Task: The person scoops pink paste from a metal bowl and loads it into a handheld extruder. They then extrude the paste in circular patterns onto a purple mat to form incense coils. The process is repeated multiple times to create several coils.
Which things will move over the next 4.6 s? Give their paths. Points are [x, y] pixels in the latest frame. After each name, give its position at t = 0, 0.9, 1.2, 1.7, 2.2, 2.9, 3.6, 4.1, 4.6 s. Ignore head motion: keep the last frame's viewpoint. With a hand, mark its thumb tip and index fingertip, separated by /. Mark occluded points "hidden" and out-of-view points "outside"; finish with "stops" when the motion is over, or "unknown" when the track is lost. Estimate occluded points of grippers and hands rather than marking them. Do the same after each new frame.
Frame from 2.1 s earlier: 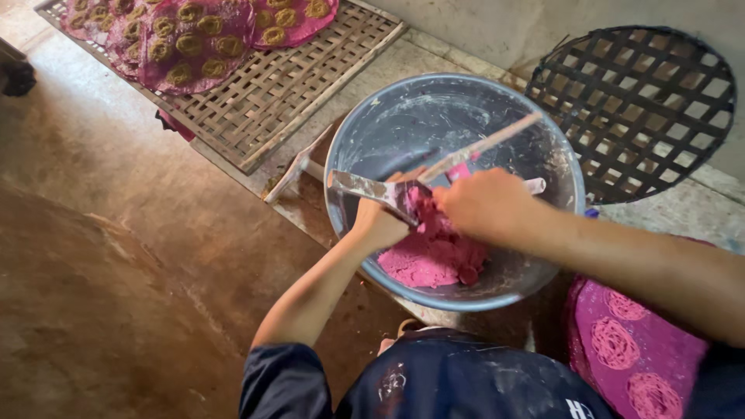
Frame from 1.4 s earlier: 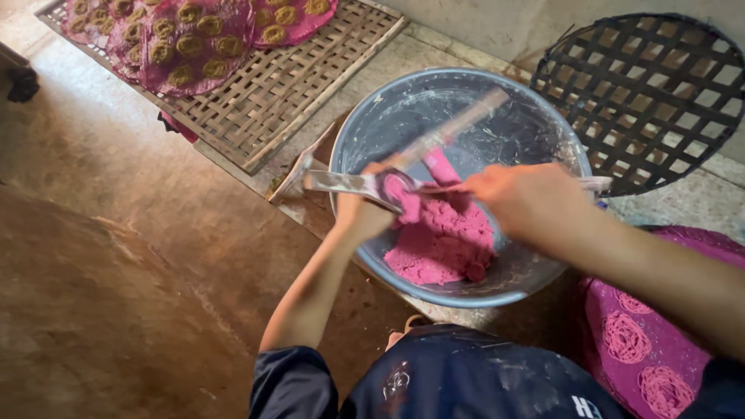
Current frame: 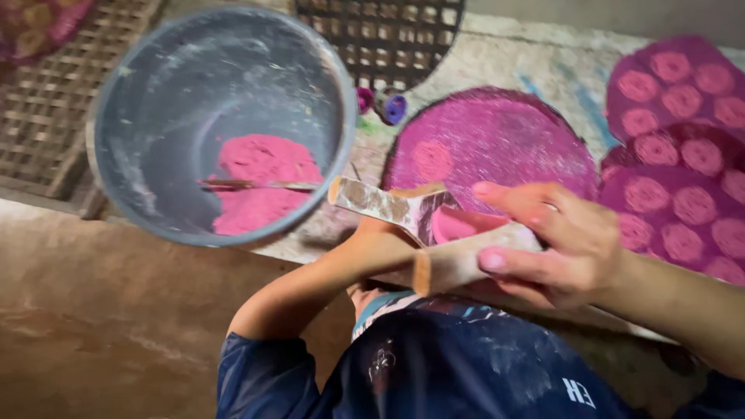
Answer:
wooden hand-press extruder: [448, 233] [523, 151] [505, 151] [507, 140] [515, 139] [523, 128] [564, 146] [564, 141] [569, 141]
left hand: [457, 239]/[459, 217] [431, 94]/[449, 78] [425, 93]/[433, 95] [424, 81]/[433, 82] [435, 77]/[444, 78] [459, 164]/[466, 133] [484, 71]/[500, 87] [483, 66]/[501, 82] [488, 71]/[504, 85]
right hand: [482, 269]/[479, 247] [572, 168]/[562, 210] [544, 169]/[541, 207] [544, 154]/[549, 198] [549, 151]/[558, 192] [554, 148]/[550, 169] [595, 163]/[597, 204] [598, 159]/[600, 199] [603, 156]/[606, 198]

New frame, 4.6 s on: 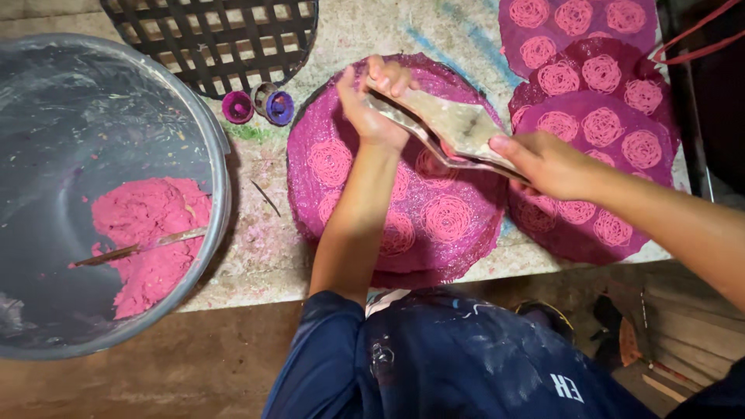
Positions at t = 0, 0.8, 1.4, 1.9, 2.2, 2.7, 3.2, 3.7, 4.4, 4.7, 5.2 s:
wooden hand-press extruder: [460, 132] [480, 106] [450, 93] [446, 83] [462, 75] [468, 68] [483, 52] [454, 58] outside outside outside
metal knife: [140, 248] [140, 248] [140, 248] [140, 248] [140, 248] [140, 248] [140, 248] [140, 248] [140, 248] [140, 248] [197, 230]
left hand: [351, 69]/[374, 83] [422, 155]/[421, 122] [358, 26]/[374, 43] [362, 20]/[370, 38] [377, 18]/[383, 36] [377, 3]/[391, 23] [408, 67]/[423, 74] [419, 128]/[417, 72] [109, 367]/[120, 323] outside/[44, 373] outside
right hand: [497, 142]/[512, 178] [521, 124]/[521, 148] [487, 96]/[493, 122] [481, 83]/[486, 109] [498, 74]/[501, 88] [505, 69]/[520, 94] [518, 71]/[518, 86] [501, 104]/[500, 94] outside/[224, 397] [48, 286]/[16, 287] [189, 273]/[179, 243]

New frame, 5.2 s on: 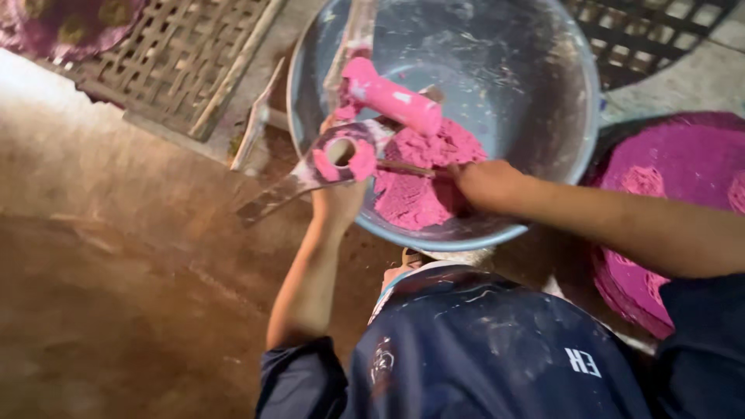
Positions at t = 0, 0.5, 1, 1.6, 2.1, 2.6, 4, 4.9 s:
wooden hand-press extruder: [349, 137] [361, 150] [360, 154] [355, 134] [394, 133] [388, 123] [413, 127] [383, 95]
metal knife: [431, 172] [436, 181] hidden hidden [498, 125] [483, 114] hidden [431, 125]
left hand: [368, 148]/[355, 130] [383, 159]/[352, 120] [385, 160]/[352, 121] [373, 143]/[345, 110] [415, 149]/[404, 96] [403, 155]/[391, 134] [413, 145]/[410, 85] [382, 106]/[360, 52]
right hand: [454, 196]/[457, 170] [448, 194]/[455, 185] [445, 175]/[449, 171] [441, 231]/[426, 215] [526, 127]/[510, 138] [570, 129]/[540, 116] [464, 157]/[455, 134] [460, 153]/[445, 108]

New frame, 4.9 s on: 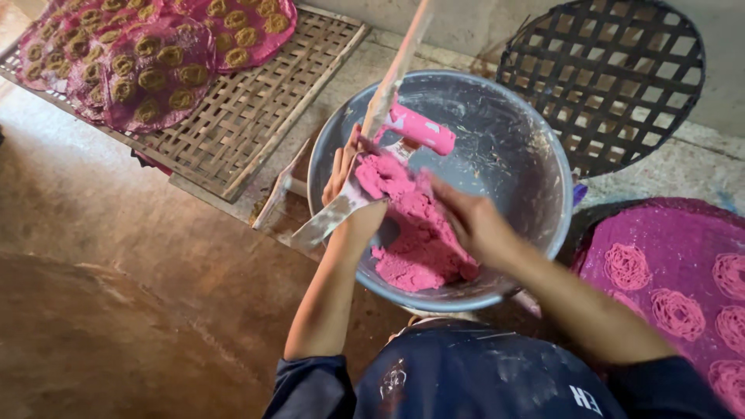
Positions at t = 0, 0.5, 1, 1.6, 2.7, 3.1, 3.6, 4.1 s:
wooden hand-press extruder: [378, 163] [379, 160] [439, 174] [526, 287] outside outside outside outside
metal knife: [428, 190] [442, 206] [396, 222] stops
round purple mesh mat: [681, 308] [681, 308] [681, 308] [681, 308] [663, 298] [706, 289] [663, 281] [661, 278]
round tray stacked with purple mats: hidden hidden hidden hidden [650, 305] [678, 291] [650, 286] [648, 282]
left hand: [378, 171]/[359, 131] [379, 170]/[361, 126] [437, 223]/[446, 208] [490, 322]/[502, 279] [554, 231]/[552, 223] [575, 280]/[559, 255] [539, 299]/[541, 262] [545, 293]/[532, 264]
right hand: [443, 212]/[428, 174] [443, 215]/[432, 187] [495, 206]/[486, 177] [515, 328]/[500, 285] outside outside outside outside

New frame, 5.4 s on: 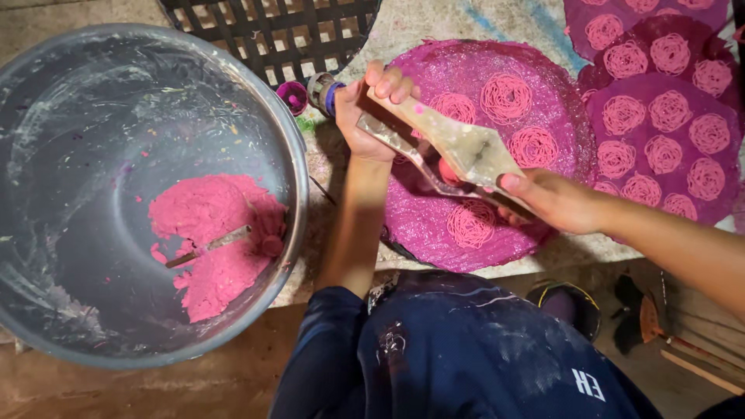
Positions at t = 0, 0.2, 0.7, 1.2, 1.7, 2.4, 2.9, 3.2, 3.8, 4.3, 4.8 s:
wooden hand-press extruder: [463, 157] [475, 156] [481, 149] [493, 143] [496, 134] [584, 182] [604, 190] [610, 187] [521, 137] [312, 17] [272, 73]
left hand: [355, 88]/[369, 87] [369, 89]/[385, 91] [366, 79]/[386, 81] [376, 73]/[395, 74] [418, 137]/[430, 137] [438, 228]/[432, 225] [409, 190]/[417, 183] [385, 189]/[392, 164] [392, 247]/[372, 237] [395, 230]/[375, 213] [401, 215]/[386, 183]
right hand: [510, 176]/[505, 217] [521, 173]/[520, 216] [525, 167]/[521, 199] [532, 163]/[532, 190] [533, 163]/[523, 180] [619, 248]/[559, 210] [639, 254]/[557, 229] [647, 250]/[560, 211] [537, 189]/[495, 174] [332, 68]/[362, 26] [309, 104]/[309, 74]

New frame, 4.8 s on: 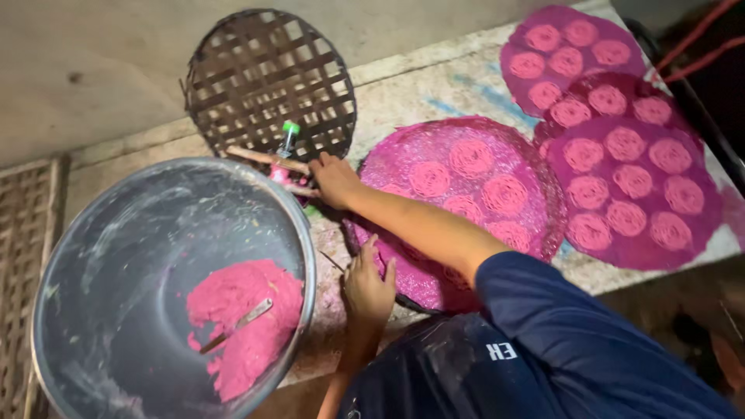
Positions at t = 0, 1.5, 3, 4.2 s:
wooden hand-press extruder: [279, 170] [326, 171] [382, 180] [406, 217]
round purple mesh mat: [456, 209] [670, 98] [544, 137] [544, 137]
left hand: [393, 262]/[375, 236] [549, 104]/[543, 66] [291, 211]/[305, 173] [312, 194]/[335, 198]
right hand: [312, 188]/[309, 166] outside [442, 201]/[436, 224] [458, 211]/[486, 238]

